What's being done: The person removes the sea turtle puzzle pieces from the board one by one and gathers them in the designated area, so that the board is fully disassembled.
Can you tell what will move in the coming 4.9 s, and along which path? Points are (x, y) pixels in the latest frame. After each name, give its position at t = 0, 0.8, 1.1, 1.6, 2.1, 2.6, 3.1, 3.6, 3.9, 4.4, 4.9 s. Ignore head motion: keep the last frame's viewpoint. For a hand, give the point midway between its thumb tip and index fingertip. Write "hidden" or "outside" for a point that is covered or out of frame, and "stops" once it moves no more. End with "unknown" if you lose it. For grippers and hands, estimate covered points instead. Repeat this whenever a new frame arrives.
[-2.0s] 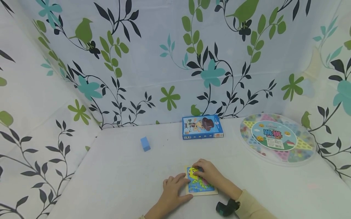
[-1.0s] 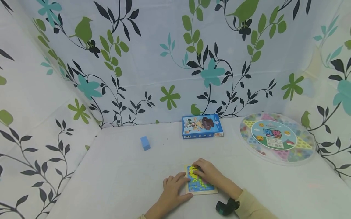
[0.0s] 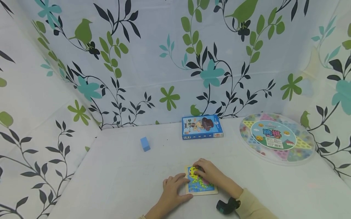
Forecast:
puzzle corner piece with yellow turtle face: (193, 171) (193, 170) (194, 170) (204, 164) (223, 157) (226, 158) (223, 159) stops
right hand: (190, 169) (191, 168) (192, 167) (203, 162) (221, 157) (225, 157) (222, 158) (221, 158) (221, 158) (221, 158) (217, 156)

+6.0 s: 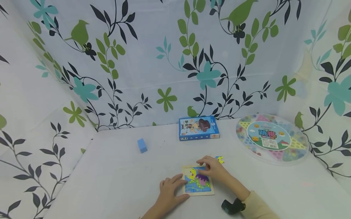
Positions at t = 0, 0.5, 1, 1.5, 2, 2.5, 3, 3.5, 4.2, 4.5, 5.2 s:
blue and yellow puzzle edge piece: (197, 170) (197, 170) (197, 170) (196, 171) (196, 172) (195, 171) (196, 170) (196, 170) (196, 171) (196, 172) (203, 165)
right hand: (194, 167) (193, 170) (192, 170) (187, 171) (187, 173) (188, 172) (189, 171) (191, 170) (191, 171) (191, 170) (198, 164)

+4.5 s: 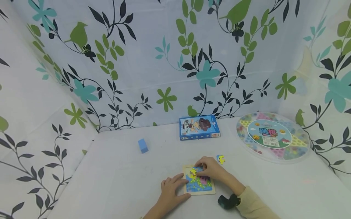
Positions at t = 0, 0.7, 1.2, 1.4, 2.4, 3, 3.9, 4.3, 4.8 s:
blue and yellow puzzle edge piece: (196, 171) (203, 164) (221, 157) (226, 154) (231, 157) stops
right hand: (192, 170) (198, 163) (217, 156) (222, 154) (228, 157) (228, 156) (217, 154) (201, 163) (199, 169)

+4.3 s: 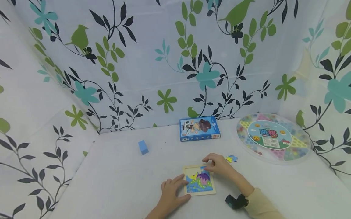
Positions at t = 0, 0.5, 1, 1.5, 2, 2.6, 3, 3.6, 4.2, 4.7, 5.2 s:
blue puzzle corner piece with purple tab: (205, 170) (205, 170) (205, 170) (204, 170) (205, 170) (205, 170) (206, 167) (217, 158) (230, 155) (241, 153) (243, 155)
right hand: (201, 164) (199, 170) (198, 171) (199, 170) (201, 169) (202, 168) (204, 165) (215, 159) (229, 156) (240, 154) (242, 156)

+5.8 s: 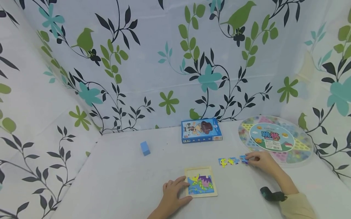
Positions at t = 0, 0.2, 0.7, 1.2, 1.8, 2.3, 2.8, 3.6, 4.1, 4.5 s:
right hand: (243, 159) (243, 160) (243, 160) (242, 157) (222, 153) (201, 157) (191, 169) (189, 179) stops

